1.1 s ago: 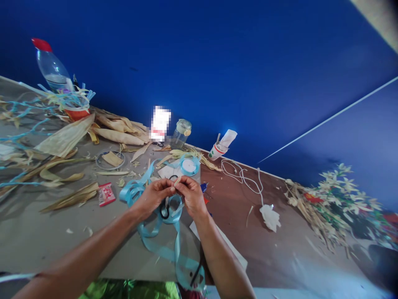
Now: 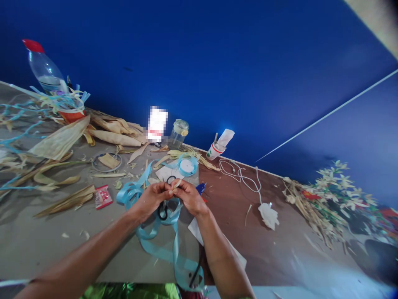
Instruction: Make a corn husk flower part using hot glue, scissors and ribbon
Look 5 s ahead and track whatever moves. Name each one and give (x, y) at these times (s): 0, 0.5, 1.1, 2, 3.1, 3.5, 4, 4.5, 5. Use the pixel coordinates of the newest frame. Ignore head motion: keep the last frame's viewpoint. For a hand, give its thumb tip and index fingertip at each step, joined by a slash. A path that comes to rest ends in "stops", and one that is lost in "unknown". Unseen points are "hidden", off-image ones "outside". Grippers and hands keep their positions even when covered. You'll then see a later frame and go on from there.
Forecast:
small folded corn husk piece: (176, 184) (173, 183) (170, 182) (152, 162) (137, 157) (141, 157) (144, 160) (151, 169) (158, 171)
long pale corn husk leaf: (176, 192) (176, 192) (176, 192) (176, 192) (153, 182) (159, 167) (181, 154) (188, 167) (171, 172)
left hand: (176, 192)/(172, 194) (173, 187)/(171, 190) (171, 184)/(169, 185) (155, 170)/(153, 169) (144, 164)/(141, 164) (146, 165)/(143, 165) (149, 166)/(145, 167) (155, 170)/(153, 170) (160, 177)/(157, 175)
right hand: (172, 189)/(172, 190) (173, 189)/(173, 182) (190, 177)/(191, 175) (199, 165)/(197, 170) (157, 184)/(156, 180) (163, 168)/(165, 168) (190, 149)/(190, 151) (200, 167)/(201, 169) (176, 174)/(177, 175)

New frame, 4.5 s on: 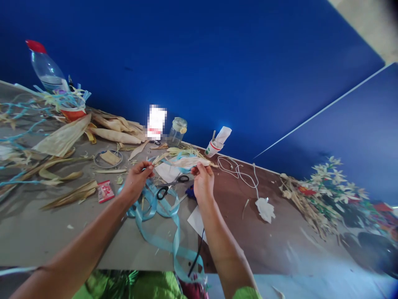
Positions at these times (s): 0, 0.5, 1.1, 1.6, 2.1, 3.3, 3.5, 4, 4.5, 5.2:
small folded corn husk piece: (151, 164) (158, 167) (153, 163) (154, 168) (163, 172) (168, 180) (169, 181) (165, 175) stops
long pale corn husk leaf: (187, 162) (170, 167) (155, 159) (148, 154) stops
thin corn husk tying strip: hidden hidden hidden (162, 175) (170, 169) (171, 180) (171, 181) (174, 173) (171, 170) (171, 172)
left hand: (155, 166)/(153, 166) (160, 172)/(158, 170) (155, 166)/(152, 165) (156, 167)/(154, 166) (163, 174)/(161, 174) (167, 178)/(164, 180) (169, 179)/(166, 181) (167, 176)/(165, 177) (167, 177)/(165, 177) (169, 181)/(167, 173)
right hand: (198, 162)/(199, 165) (176, 169)/(176, 170) (167, 177)/(165, 180) (165, 176)/(163, 178) (172, 164)/(174, 167) (173, 178)/(172, 180) (171, 180)/(171, 184) (182, 170)/(180, 169) (177, 169)/(173, 168) (171, 171)/(172, 176)

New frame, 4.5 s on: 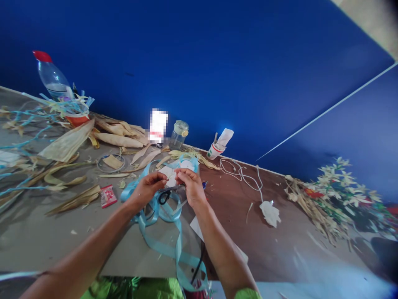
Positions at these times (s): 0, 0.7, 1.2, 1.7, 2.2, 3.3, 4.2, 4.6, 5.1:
small folded corn husk piece: (168, 179) (169, 179) (171, 180) (171, 180) (165, 177) (166, 181) (174, 185) stops
thin corn husk tying strip: (173, 174) (173, 176) (173, 178) (173, 179) (168, 185) (169, 185) (177, 181) stops
left hand: (169, 181)/(167, 181) (171, 185)/(169, 177) (171, 185)/(170, 184) (172, 185)/(169, 183) (166, 178)/(163, 177) (166, 179)/(164, 178) (175, 185)/(170, 183) stops
right hand: (179, 173)/(175, 172) (173, 175)/(173, 180) (173, 176)/(175, 180) (175, 173)/(175, 177) (171, 188)/(170, 193) (171, 185)/(171, 185) (178, 179)/(179, 179) stops

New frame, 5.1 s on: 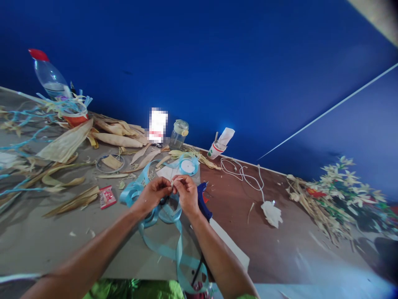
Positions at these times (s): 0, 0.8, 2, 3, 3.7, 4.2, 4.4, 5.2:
small folded corn husk piece: (172, 184) (174, 185) (174, 185) (175, 186) (172, 185) (168, 183) (169, 186) (160, 176)
left hand: (175, 188)/(171, 188) (172, 187)/(173, 184) (174, 185)/(174, 184) (177, 189)/(173, 185) (171, 186)/(170, 187) (162, 184)/(165, 183) (163, 186)/(168, 185) (157, 180)/(161, 177)
right hand: (175, 181)/(177, 181) (180, 179)/(180, 180) (177, 180)/(178, 181) (179, 182)/(178, 182) (176, 183)/(178, 183) (188, 177)/(176, 187) (176, 183)/(175, 191) (181, 188)/(178, 185)

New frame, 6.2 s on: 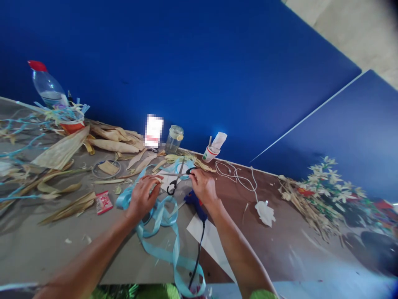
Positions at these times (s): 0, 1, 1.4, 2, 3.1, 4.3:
black-handled scissors: (178, 177) (179, 175) (190, 181) (177, 190) (177, 193) (185, 192)
small folded corn husk piece: (160, 179) (162, 180) (149, 173) (154, 174) (155, 177) (150, 174)
left hand: (158, 185)/(161, 184) (161, 186)/(164, 184) (147, 181)/(152, 180) (151, 181)/(154, 180) (152, 182)/(156, 181) (150, 179)/(153, 180)
right hand: (190, 175)/(189, 173) (170, 184)/(171, 172) (194, 191)/(177, 196) (178, 198)/(163, 208) (177, 202)/(167, 211) (179, 204)/(173, 205)

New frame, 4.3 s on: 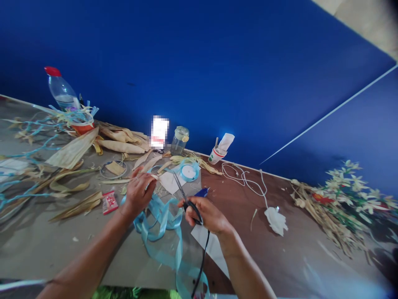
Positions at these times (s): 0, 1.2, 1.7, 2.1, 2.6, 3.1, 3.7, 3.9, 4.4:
black-handled scissors: (187, 202) (189, 211) (188, 211) (188, 213) (180, 189) (177, 188) (185, 211) (186, 212) (188, 204)
small folded corn husk piece: (155, 176) (158, 184) (160, 185) (158, 184) (155, 178) (150, 186) (155, 192) (156, 193) (158, 194)
left hand: (155, 181)/(157, 181) (158, 185)/(161, 187) (158, 186)/(162, 187) (157, 185)/(160, 187) (156, 182)/(156, 182) (149, 190)/(150, 191) (152, 194)/(153, 194) (152, 195)/(154, 195) (155, 196)/(156, 197)
right hand: (183, 208)/(177, 208) (197, 219)/(183, 227) (194, 218)/(183, 227) (191, 224)/(185, 230) (184, 197)/(187, 184) (176, 194)/(178, 186) (195, 219)/(179, 223) (197, 220)/(180, 226) (193, 213)/(182, 213)

